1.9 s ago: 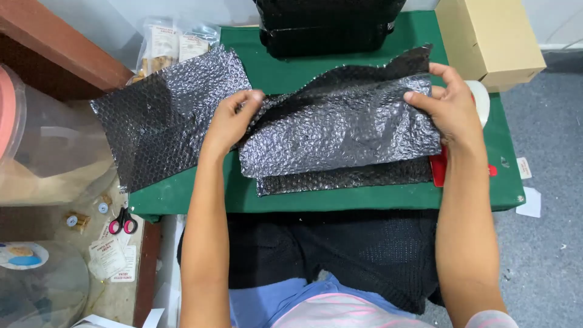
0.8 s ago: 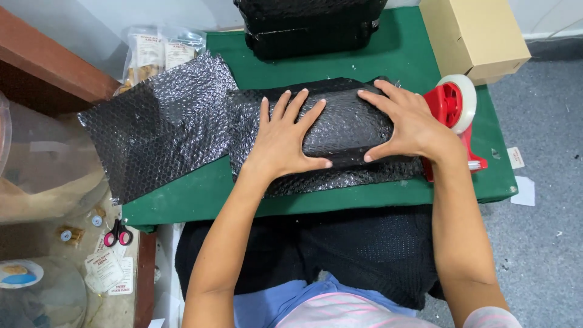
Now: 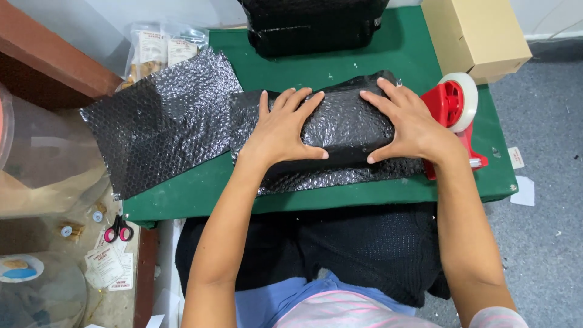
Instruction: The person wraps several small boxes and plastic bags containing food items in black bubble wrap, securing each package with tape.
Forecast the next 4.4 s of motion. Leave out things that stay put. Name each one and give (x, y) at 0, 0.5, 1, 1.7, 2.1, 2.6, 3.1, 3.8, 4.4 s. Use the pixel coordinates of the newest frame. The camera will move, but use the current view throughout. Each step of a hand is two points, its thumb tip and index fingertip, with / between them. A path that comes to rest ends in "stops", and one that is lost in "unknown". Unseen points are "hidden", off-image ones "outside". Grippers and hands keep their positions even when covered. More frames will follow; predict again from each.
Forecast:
small black bubble wrap sheet: (332, 123) (325, 121) (323, 122) (323, 122) (316, 120) (319, 123) (320, 120) (244, 93) (144, 85)
large black bubble wrap sheet: hidden hidden hidden hidden hidden hidden hidden (118, 276) (221, 228)
small oblong cardboard box: hidden hidden hidden hidden hidden hidden hidden (313, 126) (300, 118)
left hand: (323, 159)/(322, 96) (321, 158)/(321, 97) (320, 158)/(329, 102) (322, 157)/(332, 110) (322, 156)/(330, 109) (322, 156)/(324, 115) (324, 170)/(325, 124) (194, 116)/(208, 113) (209, 128)/(202, 118)
right hand: (369, 166)/(363, 95) (341, 166)/(344, 158) (337, 179)/(344, 177) (335, 178)/(340, 175) (338, 167)/(343, 147) (329, 180)/(332, 172) (336, 157)/(340, 158) (349, 135)/(363, 123) (261, 241)/(249, 185)

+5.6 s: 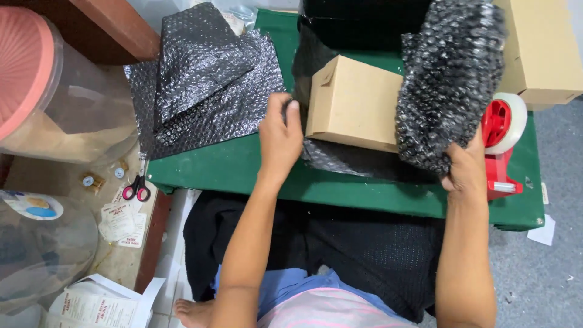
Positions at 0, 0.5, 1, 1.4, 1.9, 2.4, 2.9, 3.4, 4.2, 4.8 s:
small black bubble wrap sheet: (332, 150) (228, 60) (219, 41) (212, 44) stops
large black bubble wrap sheet: (448, 82) (448, 85) (462, 78) (389, 80) (394, 91) (386, 110) (313, 122) (143, 90) (283, 157) (255, 146)
small oblong cardboard box: (363, 105) (363, 105) (363, 105) (363, 105) (363, 105) (363, 105) (363, 105) (363, 105) (363, 105) (395, 95)
left hand: (293, 104)/(293, 106) (136, 28)/(132, 20) (169, 71)/(163, 56) (350, 87)/(360, 67) (271, 123)/(250, 102) (269, 156)/(271, 147) (227, 157)/(224, 146) outside (318, 231)/(333, 212) (289, 156)/(293, 156)
right hand: (440, 143)/(462, 105) (437, 133)/(466, 105) (445, 122)/(492, 97) (395, 148)/(418, 116) (417, 162)/(452, 157) (460, 130)/(453, 127) (362, 142)/(356, 98) (320, 171)/(318, 159) (365, 115)/(366, 88) (400, 133)/(404, 58)

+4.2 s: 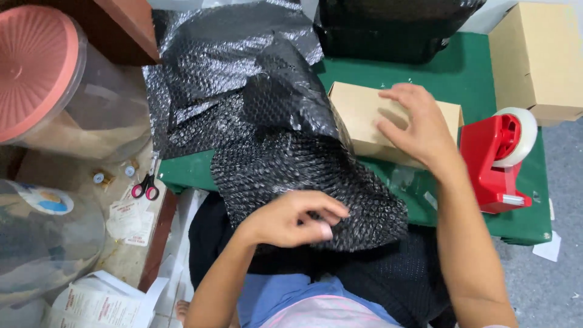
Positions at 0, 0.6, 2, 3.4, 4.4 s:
large black bubble wrap sheet: (296, 159) (267, 148) (369, 175) (365, 177) (372, 170)
small oblong cardboard box: (392, 123) (411, 103) (414, 104) (373, 129) (375, 126)
left hand: (329, 233)/(345, 215) (301, 159)/(304, 159) (344, 147)/(334, 125) (289, 92)/(294, 82) (309, 145)/(287, 117)
right hand: (379, 121)/(380, 95) (412, 141)/(418, 67) (418, 154)/(423, 67) (446, 102)/(424, 64) (389, 173)/(387, 104)

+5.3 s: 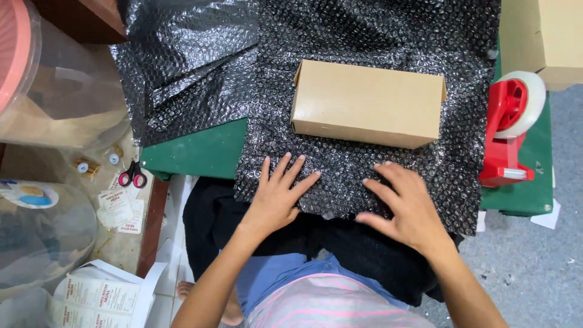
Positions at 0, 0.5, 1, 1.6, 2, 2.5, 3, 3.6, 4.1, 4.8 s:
large black bubble wrap sheet: (364, 155) (373, 63) (378, 55) (375, 147) (360, 150) (374, 99) (381, 92) (373, 94) (374, 99) (369, 100)
small oblong cardboard box: (368, 103) (368, 103) (374, 80) (362, 104) (354, 99) (403, 80) hidden hidden hidden hidden
left hand: (293, 208)/(319, 175) (301, 116)/(295, 121) (349, 119)/(339, 96) (317, 209)/(327, 204) (304, 209)/(322, 198) (341, 73)/(332, 60) (331, 39)/(335, 21) (365, 102)/(363, 64) (367, 108)/(363, 65) (351, 90)/(359, 70)
right hand: (358, 219)/(364, 181) (437, 132)/(435, 121) (412, 110)/(405, 76) (371, 140)/(355, 81) (365, 140)/(349, 78) (452, 133)/(441, 94) (455, 76)/(457, 64) (376, 69)/(374, 63) (369, 56)/(368, 35) (386, 68)/(382, 65)

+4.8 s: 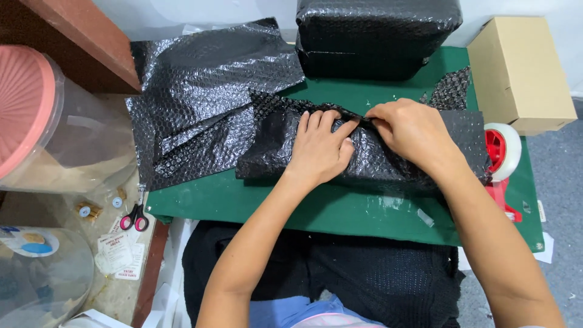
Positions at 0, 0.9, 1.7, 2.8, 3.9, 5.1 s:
left hand: (347, 142)/(354, 124) (366, 147)/(374, 129) (345, 139)/(346, 122) (315, 132)/(304, 111) (344, 157)/(344, 127) (343, 158)/(344, 130)
right hand: (378, 124)/(374, 120) (381, 117)/(379, 120) (384, 112)/(371, 112) (386, 148)/(372, 144) (464, 112)/(452, 105) (404, 116)/(404, 117)

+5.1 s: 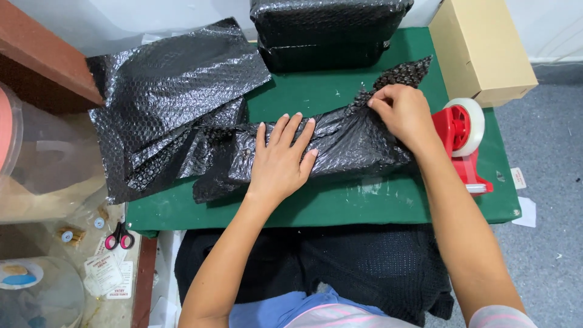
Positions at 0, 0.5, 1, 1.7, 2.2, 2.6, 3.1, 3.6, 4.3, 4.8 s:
large black bubble wrap sheet: (328, 144) (328, 150) (322, 150) (334, 135) (337, 132) (337, 130) (336, 131) (329, 135) (320, 135) (321, 136)
piece of clear tape: hidden hidden hidden hidden (467, 171) (479, 189) (476, 199) (348, 124) (326, 122) (333, 117)
left hand: (314, 150)/(312, 122) (315, 151)/(311, 122) (321, 181)/(311, 135) (335, 161)/(326, 118) (334, 158)/(326, 118) (333, 158)/(325, 118) (333, 159)/(324, 118) (320, 147)/(322, 118) (314, 143)/(319, 123) (314, 143)/(322, 123)
right hand: (371, 102)/(372, 103) (356, 126)/(337, 117) (341, 176)/(348, 125) (439, 135)/(443, 122) (468, 176)/(464, 174) (478, 195)/(482, 195) (474, 209)/(472, 208) (345, 137)/(349, 112) (332, 126)/(327, 122) (337, 121)/(336, 114)

